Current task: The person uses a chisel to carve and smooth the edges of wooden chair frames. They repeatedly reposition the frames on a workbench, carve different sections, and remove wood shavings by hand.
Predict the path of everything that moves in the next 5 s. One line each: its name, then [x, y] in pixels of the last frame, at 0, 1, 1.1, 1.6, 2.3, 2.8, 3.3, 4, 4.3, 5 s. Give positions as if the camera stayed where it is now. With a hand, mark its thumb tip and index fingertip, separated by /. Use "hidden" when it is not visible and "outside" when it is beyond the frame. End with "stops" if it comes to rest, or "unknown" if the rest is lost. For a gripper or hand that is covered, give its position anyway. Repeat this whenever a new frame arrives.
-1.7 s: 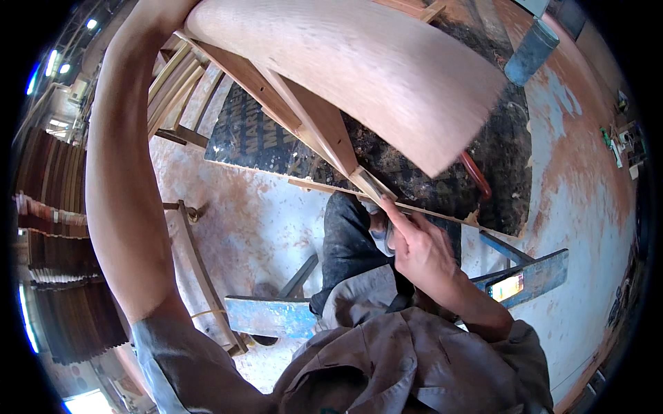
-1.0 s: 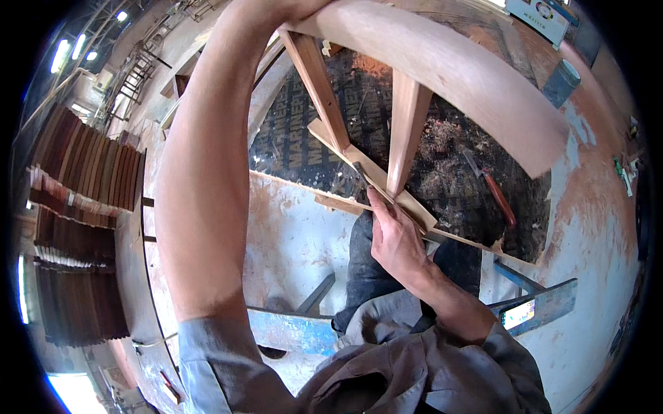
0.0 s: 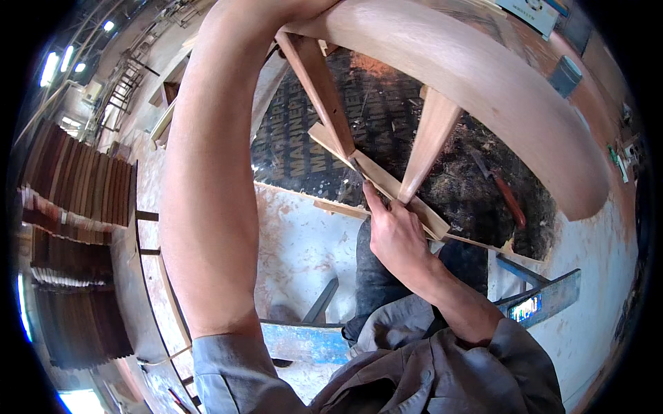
wooden chair frame with curved rail: [437, 119] [429, 66] [441, 59] [460, 80] [439, 63] stops
narrow chisel with dark handle: [369, 182] [431, 261] [443, 252] [446, 193] [438, 172] [438, 167] [442, 173] [438, 171] stops
left hand: outside outside outside [463, 23]/[398, 7] [422, 2]/[367, 2] outside/[363, 3] [415, 1]/outside [409, 5]/outside [408, 4]/outside [414, 5]/outside
right hand: [377, 220]/[371, 188] [437, 284]/[436, 257] [446, 276]/[447, 249] [452, 225]/[449, 193] [443, 204]/[440, 173] [449, 199]/[442, 169] [451, 204]/[445, 172] [447, 198]/[439, 168] [445, 192]/[438, 163] [445, 191]/[437, 162]

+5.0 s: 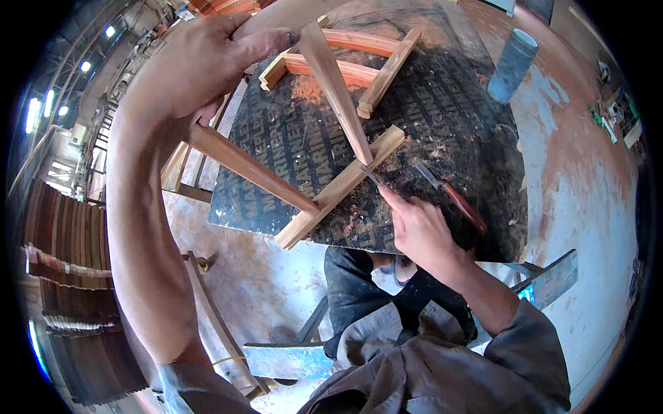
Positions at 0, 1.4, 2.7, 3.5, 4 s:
wooden chair frame with curved rail: [339, 95] [334, 97] [330, 96] [315, 113] [329, 111]
narrow chisel with dark handle: [381, 186] [345, 224] [339, 243] [328, 230] [331, 229]
left hand: [291, 43]/[257, 33] [271, 37]/[242, 50] [292, 31]/[246, 46] [286, 37]/[248, 68] [300, 29]/[248, 66]
right hand: [394, 209]/[382, 182] [364, 250]/[348, 223] [366, 270]/[345, 244] [350, 260]/[332, 232] [359, 253]/[341, 228]

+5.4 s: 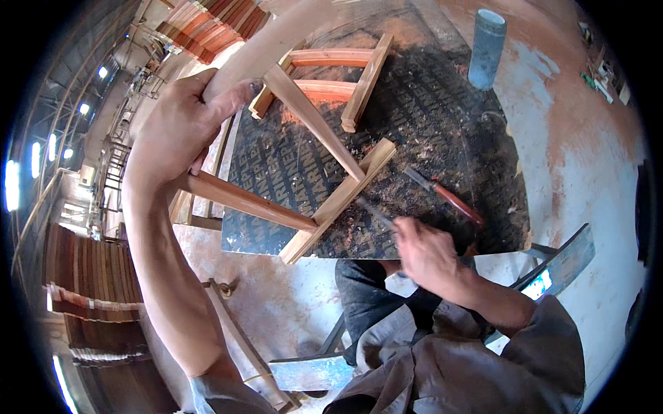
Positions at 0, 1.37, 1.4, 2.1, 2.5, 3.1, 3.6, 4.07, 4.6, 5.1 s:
wooden chair frame with curved rail: [314, 119] [320, 125] [319, 127] [315, 120] [313, 123] [308, 125] [312, 127] [311, 124] [305, 141] [309, 140]
narrow chisel with dark handle: [392, 225] hidden hidden hidden hidden [423, 219] stops
wide chisel with red-orange handle: [448, 197] [397, 185] [390, 181] [381, 176] [398, 195] [380, 202] [373, 196] [356, 184] [320, 224] [326, 230]
left hand: [260, 83]/[231, 93] [262, 88]/[238, 92] [266, 85]/[243, 89] [264, 92]/[241, 96] [266, 85]/[241, 96] [273, 82]/[243, 101] [267, 87]/[234, 106] [269, 80]/[235, 103] [304, 91]/[242, 109] [280, 72]/[235, 110]
right hand: [401, 242]/[400, 225] [405, 203]/[390, 177] [404, 202]/[389, 179] [398, 191]/[383, 170] [414, 212]/[399, 184] [392, 215]/[374, 190] [399, 222]/[379, 194] [378, 210]/[363, 184] [343, 259]/[327, 222] [343, 255]/[326, 222]

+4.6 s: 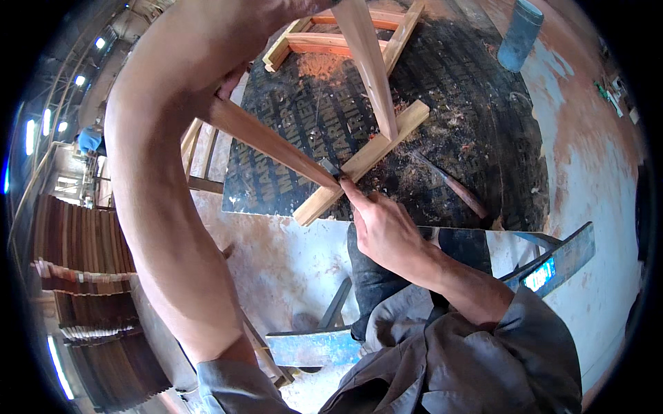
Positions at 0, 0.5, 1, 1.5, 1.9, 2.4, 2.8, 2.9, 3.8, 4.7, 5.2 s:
wooden chair frame with curved rail: [372, 67] [368, 72] [369, 76] [353, 75] [356, 76] [355, 83] [360, 87] [360, 86] [370, 74] [369, 64] [484, 175]
wide chisel with red-orange handle: [345, 181] [351, 188] [343, 179] [371, 222] [349, 231] [343, 213] [328, 198] [338, 209] [344, 180] [436, 175] [497, 160]
left hand: [389, 7]/[289, 25] outside/[275, 31] outside/[268, 35] outside/[279, 24] outside/[273, 41] outside/[284, 34] outside/[286, 33] outside/[281, 34] outside/[267, 25] [311, 12]/[269, 29] [504, 284]/[491, 219]
right hand: [366, 223]/[352, 180] [367, 218]/[351, 181] [366, 215]/[354, 182] [388, 248]/[370, 211] [376, 269]/[352, 233] [360, 240]/[339, 201] [350, 235]/[331, 193] [359, 242]/[338, 201] [362, 212]/[349, 180] [442, 217]/[440, 186] [516, 241]/[471, 213]

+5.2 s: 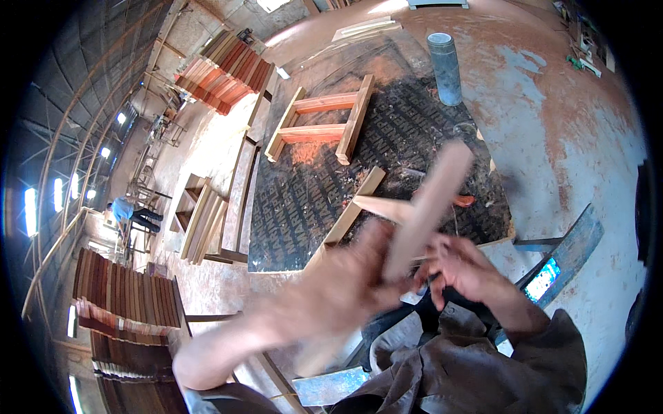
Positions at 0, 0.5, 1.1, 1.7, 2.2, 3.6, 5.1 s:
wooden chair frame with curved rail: [388, 210] [410, 247] [286, 187] [304, 194] [299, 192] [294, 188] [288, 190]
narrow chisel with dark handle: [408, 224] [408, 224] [405, 221] [415, 242] [380, 226] [373, 227] [368, 230]
left hand: [407, 279]/[394, 237] [343, 240]/[337, 227] [186, 206]/[171, 182] [253, 202]/[229, 174] [268, 149]/[266, 138] [255, 143]/[250, 160] [246, 147]/[243, 167]
right hand: [438, 249]/[407, 240] [446, 314]/[432, 297] [416, 233]/[414, 209] [421, 253]/[418, 237] [395, 250]/[383, 225] [395, 254]/[376, 227] [384, 257]/[369, 232]

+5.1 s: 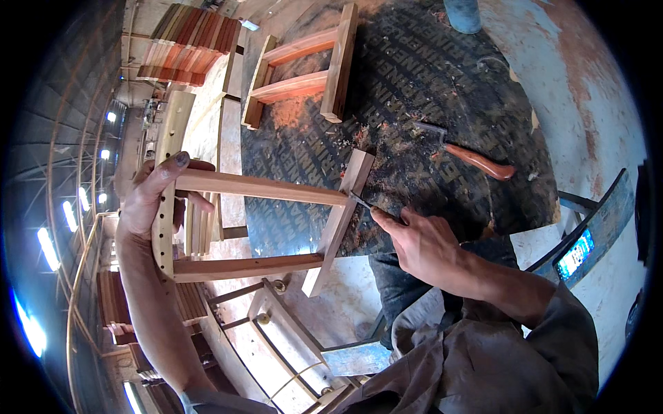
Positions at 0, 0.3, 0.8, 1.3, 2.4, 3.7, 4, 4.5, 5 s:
wooden chair frame with curved rail: [259, 188] [262, 188] [261, 189] [258, 190] [267, 206] [255, 205] [259, 219] [259, 211] [263, 210]
narrow chisel with dark handle: [376, 210] [371, 210] [374, 210] [370, 206] [405, 203] [387, 206] [397, 208] [387, 204] [392, 214]
left hand: [182, 158]/[199, 171] [182, 164]/[200, 175] [184, 160]/[197, 174] [181, 163]/[192, 174] [203, 214]/[187, 164] [163, 126]/[186, 128] [170, 147]/[190, 184] [146, 130]/[176, 158] [160, 133]/[182, 165]
right hand: [399, 241]/[378, 211] [390, 240]/[372, 210] [398, 238]/[378, 210] [392, 232]/[371, 204] [438, 219]/[409, 199] [412, 214]/[386, 203] [425, 217]/[397, 205] [420, 214]/[390, 203] [418, 224]/[393, 211]

